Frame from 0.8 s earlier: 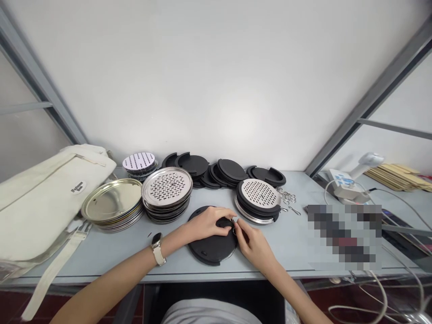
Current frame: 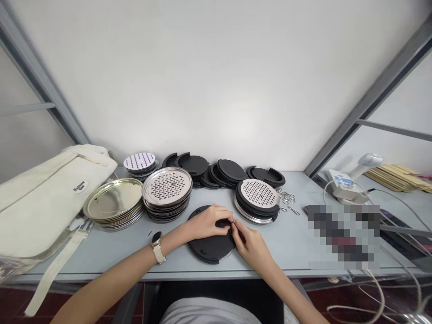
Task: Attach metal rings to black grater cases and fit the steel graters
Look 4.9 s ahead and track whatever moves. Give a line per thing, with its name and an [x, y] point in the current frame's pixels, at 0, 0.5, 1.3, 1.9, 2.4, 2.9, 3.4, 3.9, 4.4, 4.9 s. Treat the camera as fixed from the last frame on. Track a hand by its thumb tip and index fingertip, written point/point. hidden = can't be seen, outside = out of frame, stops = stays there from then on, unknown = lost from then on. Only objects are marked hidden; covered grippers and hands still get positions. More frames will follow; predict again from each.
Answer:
left hand: [229, 227]/[234, 227] [229, 227]/[234, 226] [229, 227]/[237, 224] [229, 228]/[236, 224] [229, 229]/[237, 225] [228, 229]/[239, 221] [229, 229]/[240, 227] [229, 230]/[243, 219] [228, 229]/[242, 216] [229, 229]/[239, 227]
right hand: [234, 228]/[229, 228] [234, 226]/[234, 234] [234, 227]/[230, 230] [234, 227]/[233, 235] [235, 228]/[234, 236] [236, 227]/[243, 240] [236, 227]/[242, 239] [234, 227]/[238, 232] [243, 226]/[238, 221] [239, 240]/[229, 228]

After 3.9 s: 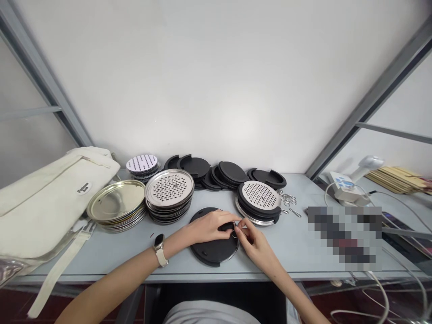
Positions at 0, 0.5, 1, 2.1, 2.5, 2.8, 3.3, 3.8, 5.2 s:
small metal ring with clasp: [235, 230] [235, 229] [234, 228] [240, 226] [240, 216] [234, 212] [233, 214] stops
left hand: [231, 231]/[246, 221] [230, 230]/[244, 217] [231, 231]/[242, 229] [234, 229]/[236, 223] [237, 222]/[237, 218] [235, 223]/[236, 219] [233, 223]/[236, 216] [233, 223]/[231, 216] [228, 211]/[232, 216]
right hand: [236, 228]/[240, 234] [245, 227]/[240, 223] [242, 242]/[232, 230] [244, 231]/[243, 230] [246, 219]/[243, 218] [237, 215]/[235, 214] [239, 220]/[232, 216] [239, 219]/[233, 215] [234, 223]/[238, 210]

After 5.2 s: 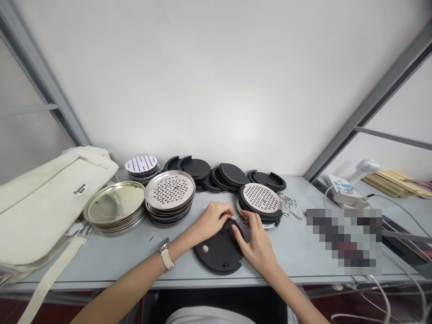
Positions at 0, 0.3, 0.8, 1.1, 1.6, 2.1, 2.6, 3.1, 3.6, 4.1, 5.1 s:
right hand: [236, 227]/[240, 213] [232, 233]/[235, 216] [235, 228]/[237, 210] [236, 229]/[235, 212] [239, 229]/[230, 218] stops

